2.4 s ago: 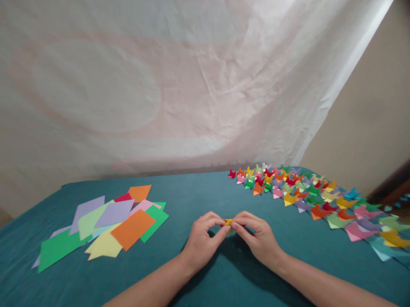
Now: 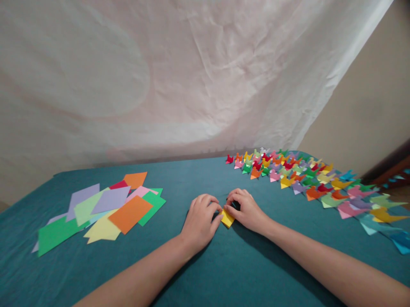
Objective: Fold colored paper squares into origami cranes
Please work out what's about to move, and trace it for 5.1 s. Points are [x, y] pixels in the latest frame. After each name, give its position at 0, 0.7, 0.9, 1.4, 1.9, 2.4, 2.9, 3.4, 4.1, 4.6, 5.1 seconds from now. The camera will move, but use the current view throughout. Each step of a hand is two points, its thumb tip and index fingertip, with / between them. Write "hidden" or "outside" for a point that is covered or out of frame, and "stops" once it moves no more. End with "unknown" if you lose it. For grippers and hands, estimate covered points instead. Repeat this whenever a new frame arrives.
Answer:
left hand: [222, 216]/[224, 214] [223, 220]/[230, 218] [224, 221]/[230, 217] [223, 223]/[230, 218] [223, 222]/[228, 218] [222, 225]/[231, 219] [219, 232]/[233, 226] [203, 236]/[232, 232] [221, 224]/[231, 218] stops

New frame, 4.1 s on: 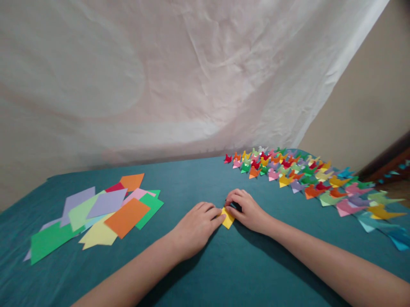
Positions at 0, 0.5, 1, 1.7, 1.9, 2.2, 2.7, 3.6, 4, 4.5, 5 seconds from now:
left hand: [219, 226]/[230, 220] [220, 227]/[228, 217] [222, 228]/[229, 216] [222, 228]/[230, 217] [221, 225]/[229, 217] [218, 224]/[227, 216] [217, 226]/[222, 221] [222, 236]/[227, 231] [221, 232]/[224, 228] [223, 234]/[228, 226] [230, 233]/[227, 219]
right hand: [229, 207]/[227, 208] [235, 208]/[223, 210] [239, 216]/[225, 212] [242, 216]/[231, 218] [235, 214]/[224, 211] [234, 215]/[223, 211] [235, 214]/[224, 211] [238, 217]/[223, 212] [239, 217]/[227, 214] [244, 219]/[231, 219] [236, 220]/[228, 215]

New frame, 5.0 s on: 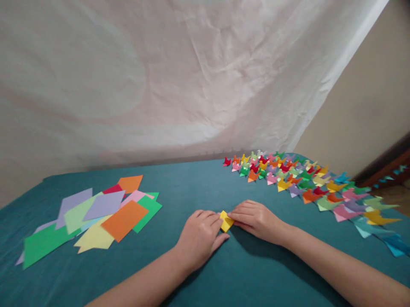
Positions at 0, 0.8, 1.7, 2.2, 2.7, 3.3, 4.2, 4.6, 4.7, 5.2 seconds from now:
left hand: [229, 237]/[226, 222] [224, 229]/[227, 226] [214, 240]/[224, 231] [215, 241]/[224, 233] [214, 238]/[225, 231] [218, 239]/[226, 231] [218, 240]/[226, 230] [217, 239]/[225, 230] [217, 239]/[225, 230] [210, 236]/[227, 223]
right hand: [235, 224]/[227, 219] [236, 223]/[228, 222] [228, 217]/[228, 219] stops

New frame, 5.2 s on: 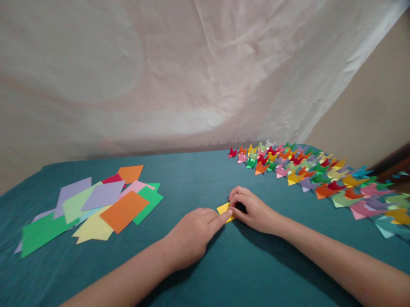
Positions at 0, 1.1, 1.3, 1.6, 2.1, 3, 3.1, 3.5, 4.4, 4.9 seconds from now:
left hand: [213, 231]/[233, 218] [222, 233]/[231, 224] [222, 232]/[232, 225] [223, 233]/[232, 226] [222, 235]/[234, 225] [222, 237]/[233, 225] [222, 237]/[232, 226] [223, 237]/[232, 226] [222, 238]/[231, 229] [218, 230]/[231, 221]
right hand: [233, 209]/[232, 212] [233, 209]/[233, 212] [233, 209]/[233, 212] [233, 209]/[233, 211] [233, 208]/[232, 208] [232, 206]/[233, 208] [233, 206]/[233, 207] [238, 203]/[235, 207] [239, 220]/[236, 222] [241, 219]/[234, 221]

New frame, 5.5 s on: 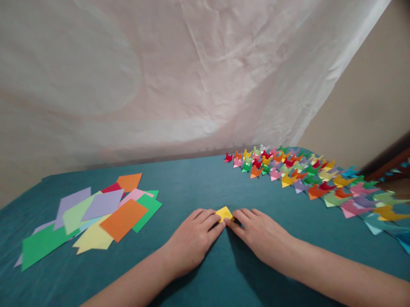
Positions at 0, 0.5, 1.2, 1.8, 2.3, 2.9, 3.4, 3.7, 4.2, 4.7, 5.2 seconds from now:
folded yellow origami paper: [224, 214] [225, 216] [223, 215] [224, 216] [224, 217] [223, 219] [220, 220] [218, 220] [220, 220] [223, 219] [224, 219]
left hand: [219, 236]/[230, 225] [219, 236]/[229, 228] [219, 236]/[228, 228] [213, 237]/[226, 226] [208, 234]/[224, 220] [216, 232]/[226, 227] [217, 232]/[224, 230] [217, 231]/[224, 231] [222, 228]/[222, 229] [224, 227]/[225, 227] [224, 227]/[226, 229]
right hand: [241, 231]/[228, 223] [241, 220]/[234, 217] [242, 223]/[229, 216] [244, 221]/[234, 216] [234, 229]/[230, 224] [229, 226]/[227, 224] [227, 229]/[218, 228] [229, 230]/[217, 228] [231, 227]/[221, 230] [231, 222]/[224, 225] [232, 219]/[227, 219]

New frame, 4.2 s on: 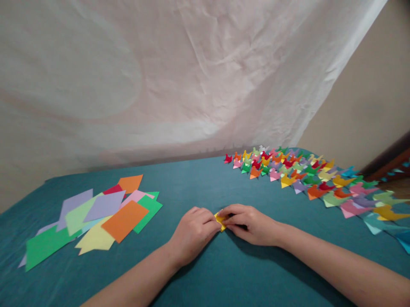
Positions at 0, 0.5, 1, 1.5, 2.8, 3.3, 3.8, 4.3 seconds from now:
left hand: [221, 228]/[222, 229] [224, 227]/[225, 227] [224, 228]/[226, 229] [221, 224]/[222, 226] [220, 219]/[222, 224] [219, 219]/[220, 224] [218, 219]/[220, 218] [231, 251]/[228, 226]
right hand: [231, 227]/[221, 230] [230, 222]/[224, 226] [231, 220]/[227, 219] [231, 224]/[228, 225] [239, 218]/[222, 222] [248, 231]/[223, 230] [246, 233]/[223, 228] [245, 235]/[223, 229]

